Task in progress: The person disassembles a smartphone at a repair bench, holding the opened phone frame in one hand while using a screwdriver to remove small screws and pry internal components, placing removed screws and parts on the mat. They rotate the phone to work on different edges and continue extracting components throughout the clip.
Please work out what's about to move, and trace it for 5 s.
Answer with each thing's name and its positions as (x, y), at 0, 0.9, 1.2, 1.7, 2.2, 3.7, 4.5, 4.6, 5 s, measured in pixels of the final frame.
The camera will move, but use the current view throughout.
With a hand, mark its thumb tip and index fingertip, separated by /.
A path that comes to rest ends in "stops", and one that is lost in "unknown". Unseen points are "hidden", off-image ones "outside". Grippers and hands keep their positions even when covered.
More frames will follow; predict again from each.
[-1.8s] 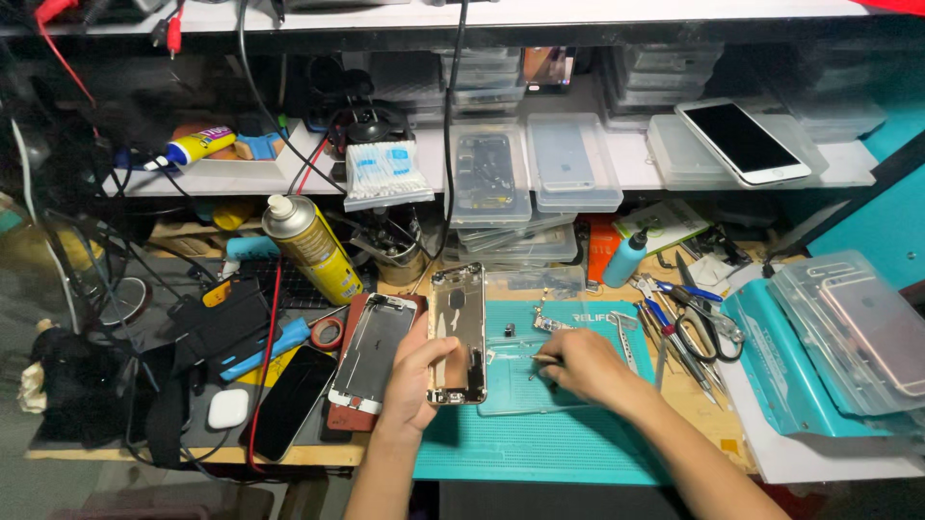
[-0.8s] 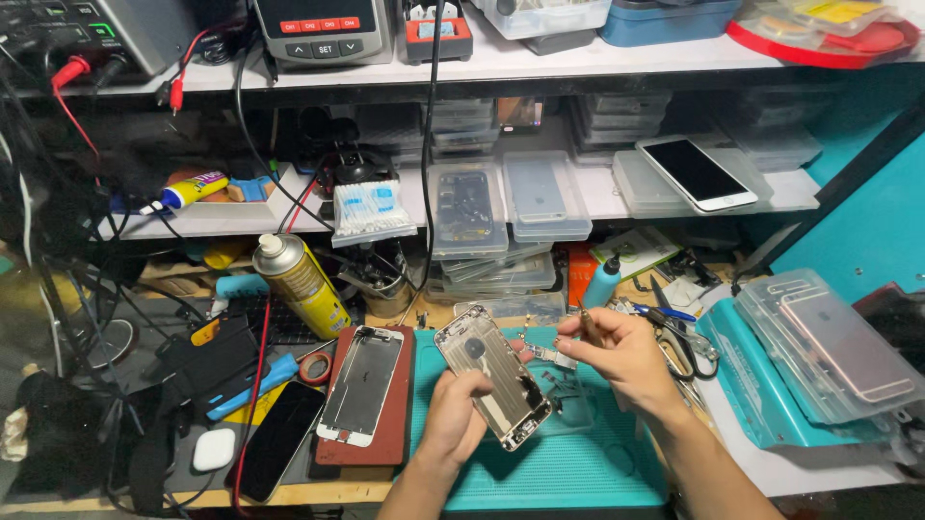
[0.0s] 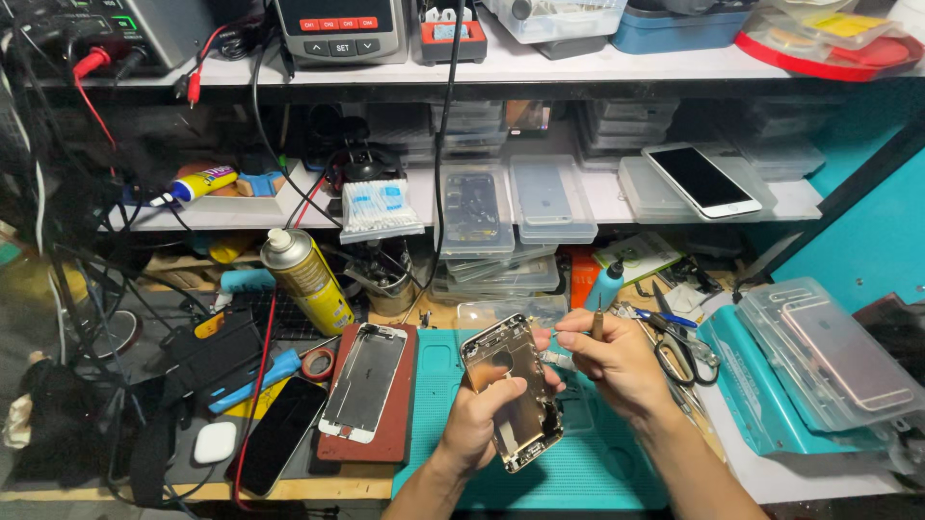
opened gold phone frame: (512, 391) (501, 396) (499, 395) (497, 390) (493, 364) (507, 367) (505, 373) stops
slim metal repair tool: (597, 328) (581, 332) (578, 332) (576, 341) (533, 337) (530, 322) stops
left hand: (520, 382)/(542, 344) (513, 386)/(533, 355) (512, 384)/(531, 352) (493, 368)/(515, 341) (506, 366)/(500, 323) (523, 391)/(499, 316) (512, 374)/(503, 321) (509, 369)/(502, 321) (522, 379)/(506, 319)
right hand: (566, 337)/(559, 332) (553, 341)/(549, 348) (551, 340)/(548, 349) (542, 346)/(541, 344) (506, 331)/(509, 332) (500, 325)/(503, 327) (501, 330)/(506, 334) stops

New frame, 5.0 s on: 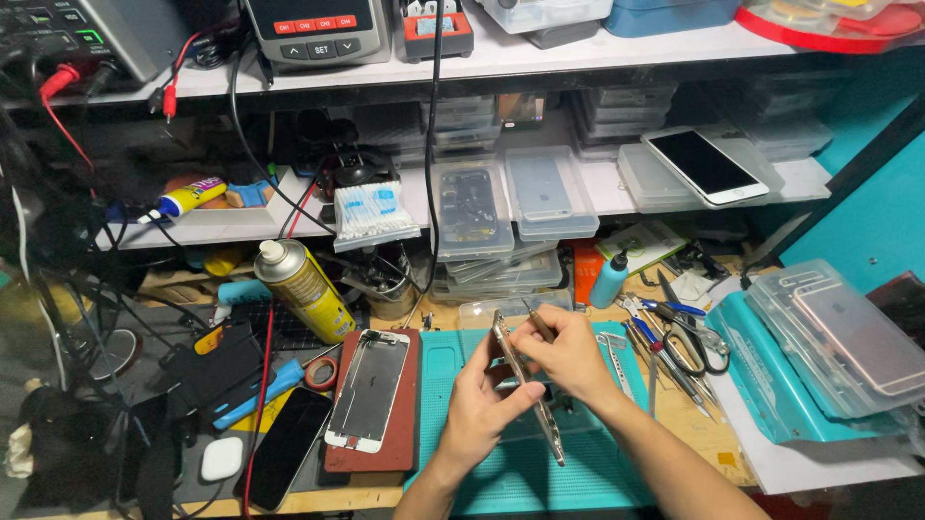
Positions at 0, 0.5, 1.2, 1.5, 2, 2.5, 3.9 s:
opened gold phone frame: (528, 386) (552, 381) (507, 357) (495, 358) (468, 364) (465, 372) (520, 395)
slim metal repair tool: (542, 326) (566, 321) (605, 346) (580, 375) (566, 392) (561, 385) (524, 341)
left hand: (538, 392)/(517, 327) (562, 381)/(541, 318) (486, 325)/(519, 334) (470, 328)/(508, 336) (441, 333)/(480, 336) (438, 341)/(477, 346) (516, 383)/(514, 349)
right hand: (517, 338)/(515, 340) (539, 330)/(540, 330) (588, 350)/(596, 355) (580, 390)/(575, 380) (572, 411)/(561, 397) (560, 407)/(560, 401) (506, 347)/(508, 338)

